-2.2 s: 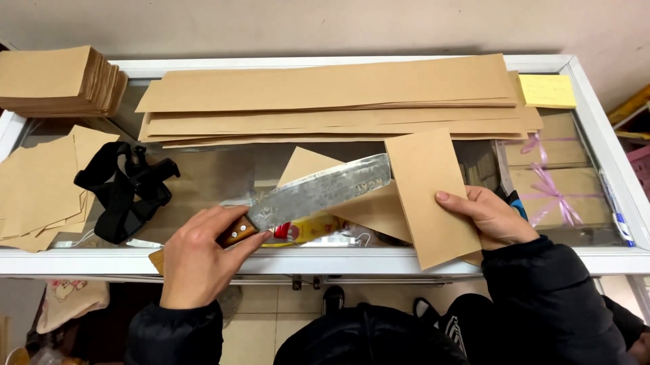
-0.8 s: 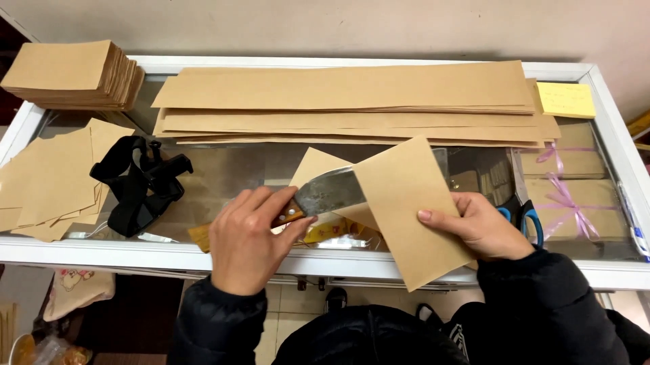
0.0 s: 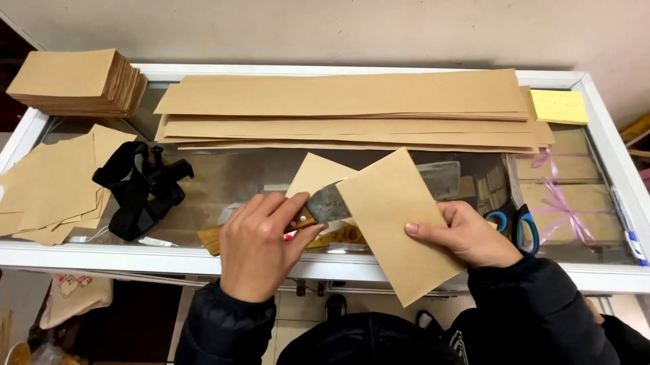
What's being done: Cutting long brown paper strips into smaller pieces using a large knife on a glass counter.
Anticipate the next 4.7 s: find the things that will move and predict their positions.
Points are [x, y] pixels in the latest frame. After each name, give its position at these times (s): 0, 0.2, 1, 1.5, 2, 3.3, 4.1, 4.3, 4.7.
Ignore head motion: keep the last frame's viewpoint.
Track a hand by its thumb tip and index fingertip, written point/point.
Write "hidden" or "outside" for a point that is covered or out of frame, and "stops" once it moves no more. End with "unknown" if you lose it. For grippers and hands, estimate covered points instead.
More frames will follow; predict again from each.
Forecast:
large knife with wooden handle: [330, 204] [308, 205] [322, 205] [330, 212] [303, 204] [223, 185] [227, 190] stops
folded brown paper piece: [402, 225] [422, 222] [410, 231] [395, 235] [413, 233] [377, 220] [256, 211] [109, 207] [56, 189]
left hand: [322, 227]/[304, 198] [299, 232]/[282, 201] [312, 233]/[295, 200] [330, 232]/[311, 201] [297, 231]/[278, 197] [230, 202]/[206, 194] [230, 254]/[199, 218] [90, 251]/[37, 226] [22, 217]/outside
right hand: [409, 227]/[400, 234] [428, 226]/[419, 231] [419, 233]/[411, 237] [404, 238]/[399, 246] [422, 238]/[409, 233] [383, 216]/[365, 225] [325, 232]/[303, 234] [340, 189]/[322, 192] [344, 178]/[346, 169]

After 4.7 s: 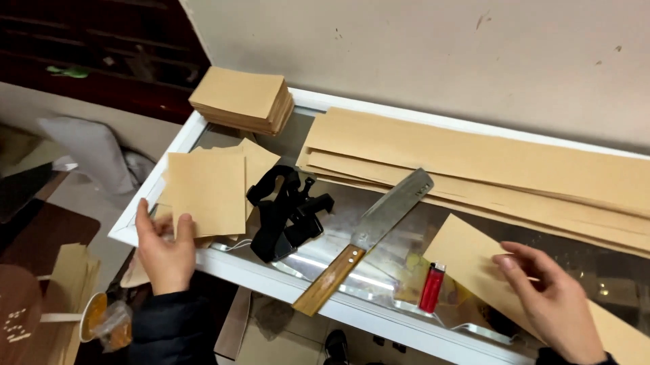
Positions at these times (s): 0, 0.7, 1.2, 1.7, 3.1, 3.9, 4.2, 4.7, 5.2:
brown paper sheet: [528, 299] [530, 296] [526, 284] [506, 281] [500, 303] [499, 305] [499, 305] [499, 305] [509, 307]
red lighter: [432, 287] [432, 287] [412, 265] hidden [404, 269] stops
left hand: [185, 218]/[140, 202] [354, 251]/[349, 235] [446, 312]/[439, 295] [449, 248]/[444, 267] [507, 325]/[504, 280] [473, 304]/[472, 265] [474, 304]/[472, 266] [474, 304]/[472, 266] [483, 308]/[477, 269]
right hand: [503, 262]/[499, 248] [495, 311]/[533, 261] [540, 283]/[547, 277] [548, 301]/[543, 298] [548, 314]/[557, 333] [552, 317]/[564, 338] [551, 316]/[566, 339] [552, 316]/[564, 336] [566, 316]/[572, 335]

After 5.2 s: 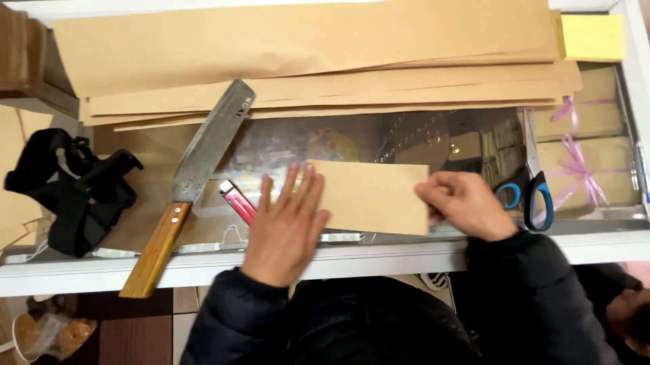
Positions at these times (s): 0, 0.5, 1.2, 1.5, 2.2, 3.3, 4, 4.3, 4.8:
brown paper sheet: [368, 198] [381, 196] [380, 193] [380, 193] [380, 193] [380, 193] [380, 193] [372, 201] [372, 199]
red lighter: [240, 204] [240, 204] [268, 186] [294, 177] [318, 149] [314, 224] [321, 148] [313, 201] [271, 196]
left hand: [331, 214]/[321, 175] [349, 220]/[338, 180] [270, 209]/[251, 169] [300, 192]/[294, 177] [321, 162]/[316, 154] [314, 236]/[316, 225] [322, 164]/[314, 153] [315, 224]/[318, 180] [273, 208]/[269, 179]
right hand: [417, 188]/[423, 203] [344, 204]/[338, 180] [336, 215]/[333, 197] [334, 219]/[331, 195] [333, 219]/[328, 195] [343, 211]/[337, 197] [348, 215]/[337, 193] [356, 215]/[364, 158] [355, 211]/[387, 155]

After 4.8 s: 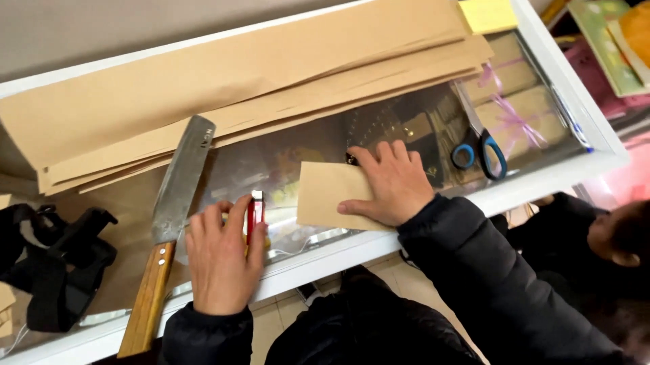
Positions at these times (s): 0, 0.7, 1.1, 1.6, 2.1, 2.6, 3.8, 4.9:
large knife with wooden handle: [168, 225] [168, 225] [168, 225] [168, 225] [168, 225] [169, 228] [240, 249] [294, 244]
brown paper sheet: [350, 196] [341, 232] [395, 246] [426, 246] [376, 245] [377, 209] [411, 201] [379, 235]
left hand: [259, 226]/[249, 199] [297, 230]/[262, 189] [345, 235]/[343, 230] [385, 229]/[382, 228] [332, 233]/[330, 231] [192, 251]/[133, 236] [229, 293]/[206, 261] [287, 280]/[260, 253]
right hand: [337, 209]/[352, 151] [365, 232]/[370, 234] [428, 261]/[412, 247] [452, 269]/[453, 263] [398, 271]/[380, 256] [384, 230]/[373, 219] [422, 212]/[400, 203] [385, 262]/[373, 250]

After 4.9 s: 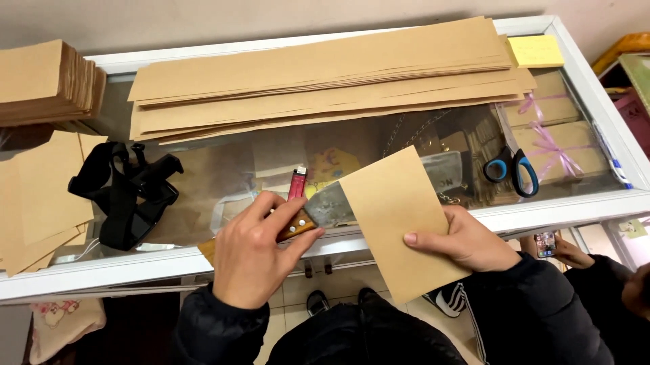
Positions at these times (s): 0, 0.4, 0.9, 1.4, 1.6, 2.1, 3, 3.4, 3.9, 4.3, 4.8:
large knife with wooden handle: [330, 206] [325, 211] [284, 217] [334, 208] [328, 208] [316, 204] [300, 208] [338, 205] [255, 187] [221, 199] [211, 197]
brown paper sheet: [404, 223] [402, 225] [424, 222] [405, 224] [412, 222] [412, 219] [417, 225] [400, 238] [406, 240] [390, 203] [321, 183]
left hand: [321, 230]/[302, 203] [314, 234]/[297, 206] [269, 243]/[253, 211] [325, 230]/[308, 198] [316, 234]/[297, 202] [304, 230]/[288, 199] [289, 234]/[271, 201] [326, 228]/[312, 194] [248, 216]/[225, 187] [223, 220]/[200, 205] [295, 229]/[249, 179]
right hand: [408, 239]/[397, 233] [409, 240]/[397, 238] [429, 236]/[418, 234] [412, 239]/[399, 235] [420, 238]/[406, 234] [420, 236]/[407, 232] [426, 241]/[414, 236] [412, 253]/[400, 250] [416, 256]/[401, 248] [398, 210]/[387, 211] [333, 190]/[315, 197]

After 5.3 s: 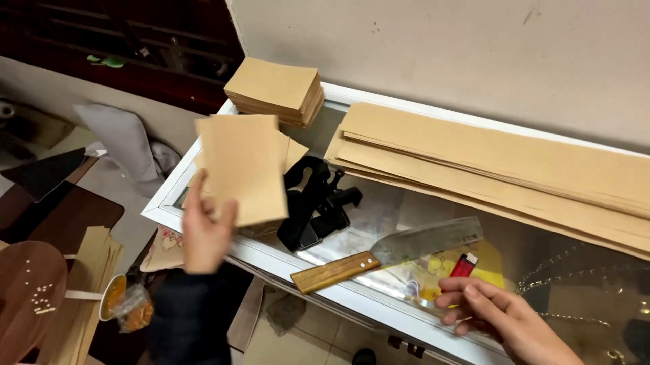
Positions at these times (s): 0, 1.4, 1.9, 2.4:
long brown paper strip: [503, 157] [549, 168] [531, 267] [553, 328]
left hand: [232, 202]/[202, 171] [377, 269]/[370, 242] [476, 240]/[467, 227] [496, 283]/[474, 247]
right hand: [467, 289]/[439, 285] [540, 187]/[532, 187] [531, 310]/[529, 290] [538, 312]/[533, 260]

